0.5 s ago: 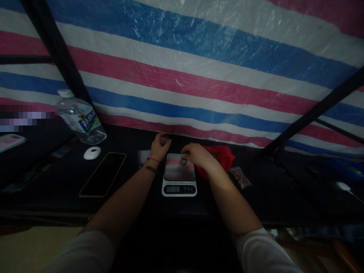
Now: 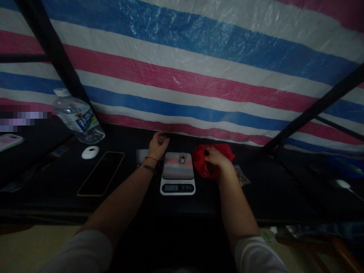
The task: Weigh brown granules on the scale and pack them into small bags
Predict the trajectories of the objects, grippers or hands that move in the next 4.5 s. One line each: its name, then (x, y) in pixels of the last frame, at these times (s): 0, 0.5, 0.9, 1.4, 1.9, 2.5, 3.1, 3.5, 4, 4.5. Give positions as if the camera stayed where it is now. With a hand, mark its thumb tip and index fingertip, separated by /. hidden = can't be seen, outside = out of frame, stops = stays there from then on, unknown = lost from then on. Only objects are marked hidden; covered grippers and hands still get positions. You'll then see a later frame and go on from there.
small round clear lid: (162, 139) (161, 139) (162, 139) (162, 139) (162, 139) (162, 139) (162, 139) (162, 140) (163, 141) (158, 159)
left hand: (167, 139)/(164, 134) (168, 140)/(164, 134) (168, 140)/(164, 134) (168, 140)/(165, 135) (169, 140)/(165, 135) (168, 140)/(166, 135) (168, 140)/(165, 135) (168, 140)/(165, 135) (169, 143)/(166, 136) (165, 162)/(159, 150)

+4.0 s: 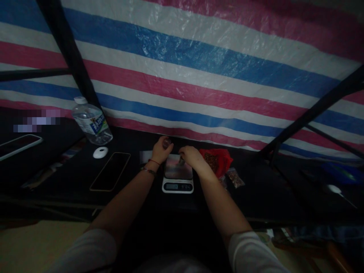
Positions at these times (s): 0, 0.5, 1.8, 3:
small round clear lid: (166, 143) (161, 160) stops
left hand: (171, 145)/(168, 139) (167, 163)/(162, 152) (167, 160)/(164, 156) (167, 160)/(163, 155)
right hand: (182, 154)/(179, 154) (178, 164)/(178, 155) (206, 167)/(202, 163) (203, 166)/(200, 164)

